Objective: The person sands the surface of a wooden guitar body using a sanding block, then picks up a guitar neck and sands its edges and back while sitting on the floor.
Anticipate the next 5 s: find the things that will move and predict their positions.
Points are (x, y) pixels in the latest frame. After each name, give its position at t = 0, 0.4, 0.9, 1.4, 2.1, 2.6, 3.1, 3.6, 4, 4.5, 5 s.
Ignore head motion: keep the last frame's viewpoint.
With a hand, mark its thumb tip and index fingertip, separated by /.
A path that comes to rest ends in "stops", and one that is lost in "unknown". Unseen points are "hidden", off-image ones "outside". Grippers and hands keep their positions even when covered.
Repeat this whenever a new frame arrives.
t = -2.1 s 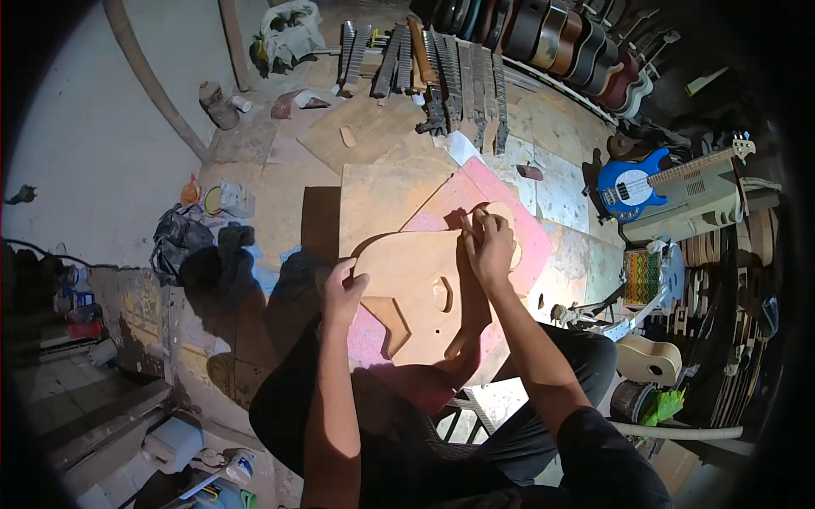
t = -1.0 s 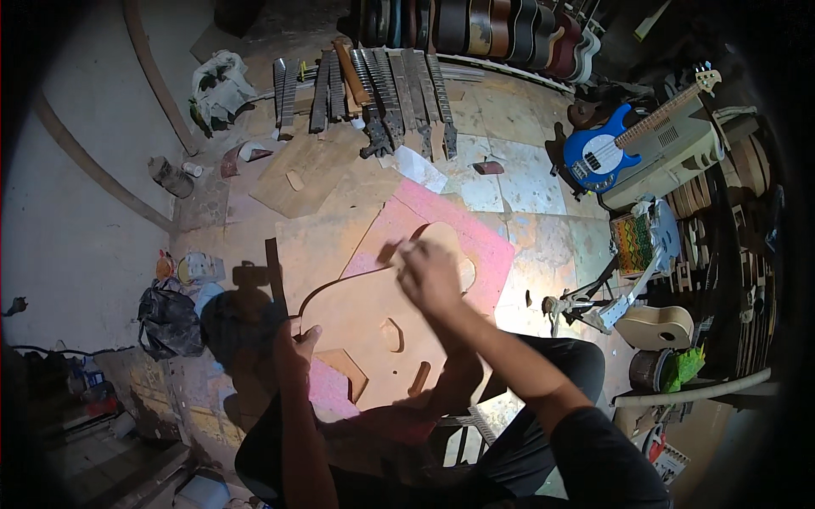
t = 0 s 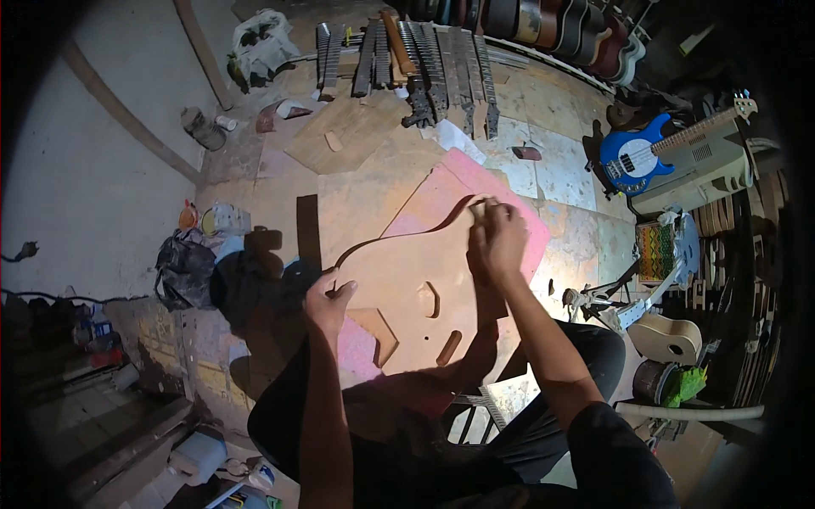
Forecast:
wooden sanding block: (483, 211) (439, 238) (444, 234) (434, 261) (403, 319) (381, 308) (370, 275) (367, 266) (380, 291) (380, 273) (384, 248)
right hand: (480, 221)/(486, 206) (438, 255)/(440, 233) (444, 249)/(448, 223) (438, 284)/(431, 259) (411, 340)/(401, 320) (393, 323)/(380, 306) (382, 292)/(368, 273) (382, 291)/(367, 271) (393, 309)/(381, 293) (393, 292)/(381, 271) (393, 263)/(385, 245)

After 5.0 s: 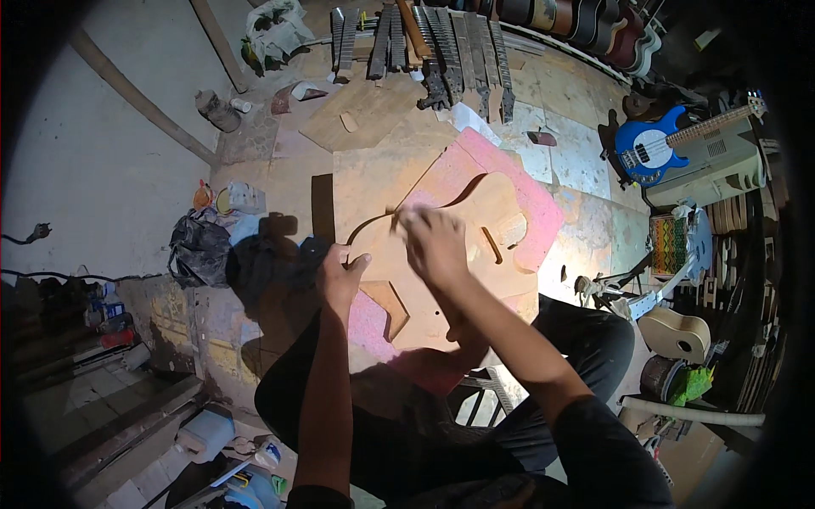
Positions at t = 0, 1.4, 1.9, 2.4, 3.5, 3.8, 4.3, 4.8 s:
wooden sanding block: (405, 221) (473, 219) (577, 246) (559, 249) (556, 249) (552, 252) (542, 256) (553, 260)
left hand: (368, 257)/(348, 250) (357, 261)/(337, 256) (464, 265)/(444, 226) (482, 278)/(449, 238) (468, 305)/(432, 267) (473, 325)/(437, 288) (436, 314)/(397, 287) (457, 327)/(443, 312)
right hand: (413, 237)/(405, 219) (475, 236)/(473, 219) (568, 259)/(578, 237) (548, 258)/(560, 236) (544, 253)/(555, 233) (541, 256)/(552, 236) (533, 261)/(542, 241) (543, 260)/(553, 247)

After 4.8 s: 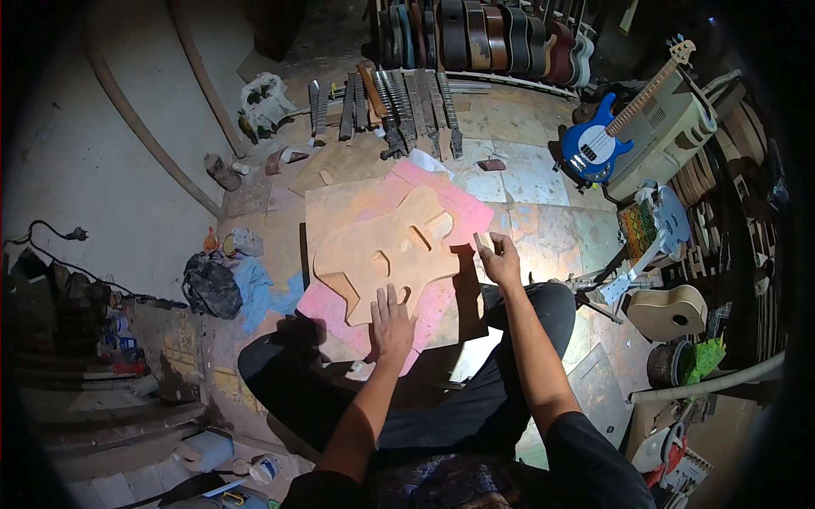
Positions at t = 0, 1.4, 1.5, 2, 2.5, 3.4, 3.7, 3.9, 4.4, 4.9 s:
unfinished wooden guitar body: (383, 257) (380, 260) (381, 258) (373, 234) (371, 212) (356, 250) (358, 245) (368, 242) (364, 242) (357, 244)
wooden sanding block: (484, 243) (471, 251) (473, 249) (477, 245) (459, 279) (450, 286) stops
folded piece of sandpaper: hidden hidden hidden hidden (452, 277) (425, 284) (423, 286) (430, 282) (441, 270) (424, 271)
left hand: (415, 317)/(400, 304) (429, 265)/(425, 216) (431, 261)/(425, 216) (415, 223)/(405, 174) (369, 185)/(290, 171) (323, 255)/(300, 229) (338, 237)/(313, 212) (369, 217)/(347, 205) stops
right hand: (478, 246)/(486, 235) (469, 256)/(477, 263) (469, 256)/(478, 262) (470, 250)/(477, 258) (459, 265)/(454, 272) (403, 304)/(418, 292) (411, 305)/(418, 300) (417, 302)/(423, 297) (469, 245)/(436, 243) (443, 264)/(422, 252)

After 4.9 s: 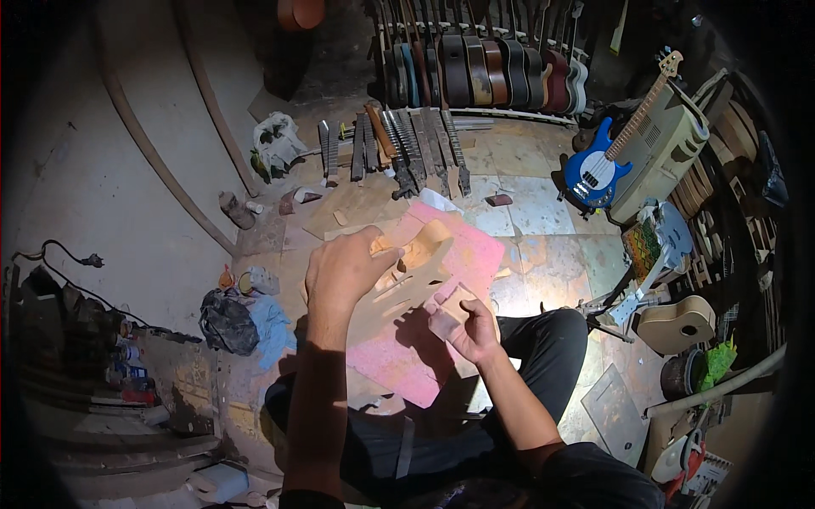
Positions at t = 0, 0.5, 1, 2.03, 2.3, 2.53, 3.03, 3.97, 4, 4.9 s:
unfinished wooden guitar body: (386, 284) (382, 283) (368, 272) stops
folded piece of sandpaper: (447, 307) (442, 245) (415, 239) (443, 232) (437, 256) (436, 251) (422, 233) (421, 251) (421, 253) (406, 260)
left hand: (400, 254)/(376, 246) (398, 247)/(380, 228) (377, 237)/(363, 221) (381, 235)/(363, 224) (386, 237)/(368, 226) (386, 240)/(367, 228) (383, 238)/(361, 227) stops
right hand: (464, 300)/(443, 289) (439, 272)/(442, 243) (420, 263)/(412, 227) (447, 245)/(446, 232) (436, 264)/(433, 263) (437, 255)/(438, 251) (413, 234)/(428, 239) (413, 242)/(426, 242) (412, 248)/(424, 247) (398, 255)/(410, 263)

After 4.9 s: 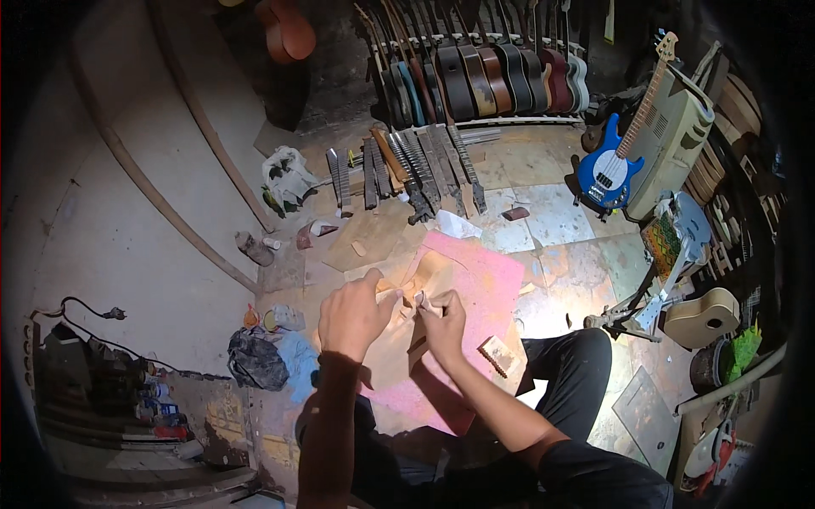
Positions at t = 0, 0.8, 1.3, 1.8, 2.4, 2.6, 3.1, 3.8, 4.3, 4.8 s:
unfinished wooden guitar body: (393, 324) (406, 328) (405, 333) (410, 329) (401, 326) stops
folded piece of sandpaper: (427, 304) (456, 279) (437, 303) (446, 291) (447, 288) (443, 293) (435, 302) (442, 295) stops
left hand: (399, 294)/(377, 286) (419, 304)/(392, 298) (416, 306)/(389, 301) (419, 302)/(391, 299) (409, 301)/(382, 295) (408, 298)/(381, 292) stops
right hand: (419, 299)/(432, 306) (447, 280)/(460, 287) (430, 300)/(442, 307) (436, 291)/(449, 298) (440, 282)/(451, 288) (432, 287)/(445, 293) (425, 299)/(438, 303) (428, 289)/(444, 297) (438, 279)/(452, 284) (426, 291)/(441, 289)

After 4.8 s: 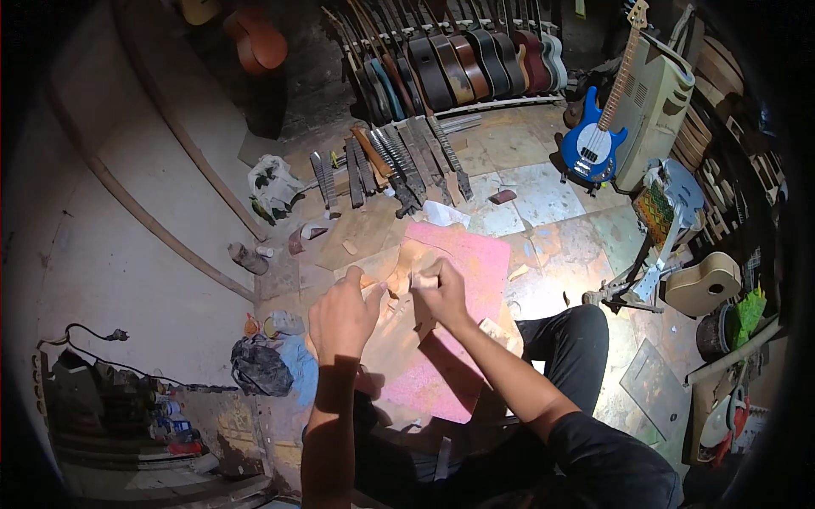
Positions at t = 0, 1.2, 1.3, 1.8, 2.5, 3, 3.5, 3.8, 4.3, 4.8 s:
folded piece of sandpaper: (423, 280) (417, 294) (420, 284) (444, 302) (424, 288) (422, 285) (419, 282) (420, 280) (426, 311) (431, 281)
right hand: (409, 280)/(424, 277) (406, 281)/(422, 285) (408, 282)/(423, 284) (436, 299)/(437, 300) (413, 284)/(421, 287) (411, 285)/(421, 295) (412, 279)/(430, 280) (413, 275)/(428, 278) (420, 317)/(420, 271) (428, 294)/(415, 261)

